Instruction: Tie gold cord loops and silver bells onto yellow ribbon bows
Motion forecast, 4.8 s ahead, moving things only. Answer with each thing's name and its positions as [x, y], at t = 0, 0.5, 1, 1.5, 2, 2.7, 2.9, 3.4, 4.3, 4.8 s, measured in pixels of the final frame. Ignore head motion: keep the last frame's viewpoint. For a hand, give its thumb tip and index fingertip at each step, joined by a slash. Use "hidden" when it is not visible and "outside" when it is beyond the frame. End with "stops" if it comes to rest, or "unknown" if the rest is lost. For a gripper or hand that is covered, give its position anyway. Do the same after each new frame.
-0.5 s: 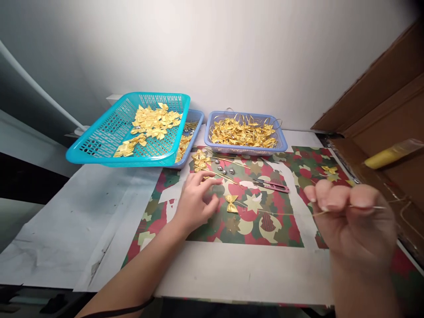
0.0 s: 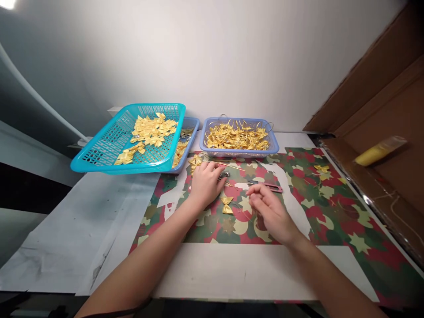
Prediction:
thin gold cord: [246, 210] [249, 211] [248, 209] [249, 211] [257, 205] [258, 211] [262, 206] [265, 209] [260, 212] [247, 200]
small silver bell: [227, 175] [231, 181] [236, 187] hidden hidden hidden hidden hidden [275, 168] [243, 189]
left hand: [226, 178]/[225, 171] [227, 176]/[226, 173] [237, 180]/[235, 185] [237, 183]/[235, 190] [246, 184]/[247, 178] [238, 181]/[239, 177] [251, 183]/[255, 175] [274, 180]/[279, 179] [277, 173]/[274, 170] [243, 189]/[238, 181]
right hand: [252, 192]/[249, 198] [248, 193]/[245, 196] [247, 194]/[245, 197] [244, 196]/[242, 201] [258, 183]/[257, 187] [255, 184]/[254, 187] [270, 178]/[268, 182] [276, 182]/[276, 188] [259, 190]/[255, 193] [249, 192]/[248, 198]

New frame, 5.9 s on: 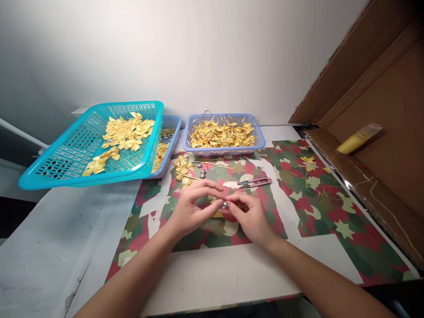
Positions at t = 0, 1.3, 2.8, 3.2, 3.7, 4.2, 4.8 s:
yellow ribbon bow: [217, 213] [218, 202] [225, 197] [225, 197] [226, 200] [226, 201] [233, 202]
thin gold cord: [225, 201] [250, 209] [219, 201] [219, 201] hidden hidden hidden
small silver bell: [225, 205] [234, 208] [225, 206] [226, 206] [226, 209] hidden hidden
left hand: [222, 200]/[226, 201] [218, 206]/[212, 210] [226, 201]/[221, 203] [226, 202]/[221, 205] [221, 207]/[219, 210] [221, 207]/[219, 212] [224, 206]/[223, 217]
right hand: [225, 202]/[221, 205] [285, 194]/[276, 209] [231, 201]/[238, 215] [231, 202]/[237, 215] [230, 204]/[235, 217] [228, 206]/[229, 212] [228, 201]/[225, 205]

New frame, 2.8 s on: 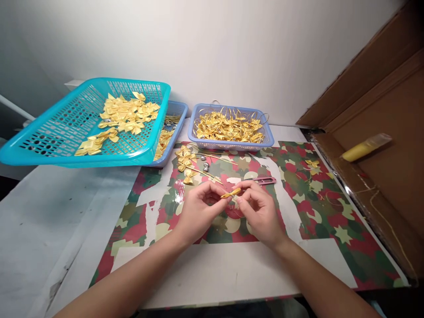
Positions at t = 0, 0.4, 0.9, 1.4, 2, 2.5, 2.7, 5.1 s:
yellow ribbon bow: [232, 193] [232, 193] [232, 196] [233, 197] [240, 199] [224, 188] [226, 194] hidden
thin gold cord: [225, 196] [225, 196] hidden hidden hidden [291, 179] [293, 180] [237, 188]
left hand: [233, 197]/[227, 199] [233, 198]/[227, 201] [226, 202]/[224, 206] [225, 203]/[224, 207] [230, 202]/[228, 213] [221, 189]/[224, 190] [225, 195]/[229, 195] [228, 251]/[228, 252]
right hand: [238, 198]/[243, 213] [237, 199]/[242, 212] [236, 200]/[240, 214] [234, 202]/[235, 209] [234, 197]/[230, 201] [357, 160]/[364, 167] [365, 161]/[389, 163] [246, 143]/[244, 145]

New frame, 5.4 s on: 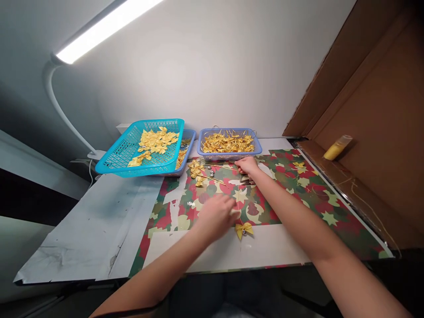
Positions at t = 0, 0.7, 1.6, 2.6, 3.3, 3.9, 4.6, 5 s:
thin gold cord: [238, 187] [225, 182] [230, 172] [231, 180] [232, 186] [233, 187] [233, 191] [237, 194]
left hand: [235, 210]/[230, 208] [212, 178]/[212, 181] [226, 184]/[215, 173] [225, 182]/[220, 189] [226, 184]/[230, 184] [226, 188]/[232, 182] [227, 190]/[235, 186] [233, 192]/[234, 189]
right hand: [232, 160]/[234, 161] [225, 180]/[226, 176] [244, 169]/[243, 170] [238, 181]/[236, 183] [234, 182]/[233, 183] [237, 184]/[239, 185] stops

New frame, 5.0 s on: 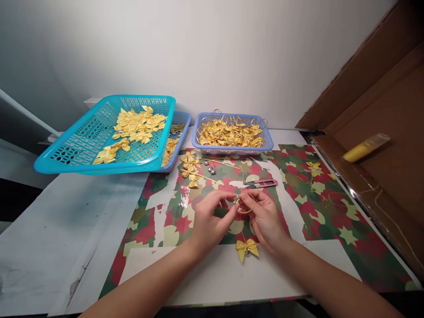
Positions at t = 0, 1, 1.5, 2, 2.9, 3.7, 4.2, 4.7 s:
yellow ribbon bow: [247, 248] [247, 248] [247, 248] [247, 248] [247, 248] [247, 248] [248, 244] [234, 207]
thin gold cord: [242, 207] [242, 210] [242, 211] [240, 211] [238, 209] [240, 218] [242, 212] [244, 213]
left hand: [237, 204]/[238, 200] [236, 204]/[236, 205] [234, 204]/[234, 212] [232, 206]/[234, 210] [230, 207]/[229, 213] [229, 212]/[231, 223] [240, 247]/[240, 243] [235, 213]/[230, 211]
right hand: [243, 193]/[244, 194] [240, 199]/[242, 200] [236, 202]/[240, 203] [235, 203]/[238, 203] [239, 206]/[243, 216] [243, 212]/[245, 221] [246, 206]/[252, 215] [243, 207]/[247, 218]

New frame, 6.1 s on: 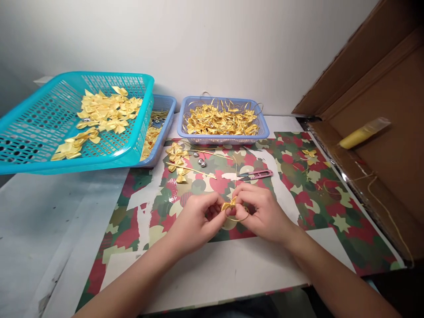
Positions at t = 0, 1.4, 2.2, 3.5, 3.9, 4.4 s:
yellow ribbon bow: [229, 205] [230, 200] [229, 200] [225, 203] [223, 198] [224, 203]
thin gold cord: [238, 216] [239, 213] [235, 213] [257, 203] [271, 201] [279, 204]
left hand: [230, 210]/[222, 220] [230, 207]/[224, 210] [230, 204]/[228, 208] [224, 208]/[221, 213] [222, 200]/[219, 205] [217, 204]/[222, 209]
right hand: [234, 206]/[240, 217] [237, 202]/[242, 214] [232, 202]/[236, 214] [291, 198]/[293, 215] [376, 200]/[365, 214] outside/[422, 218]

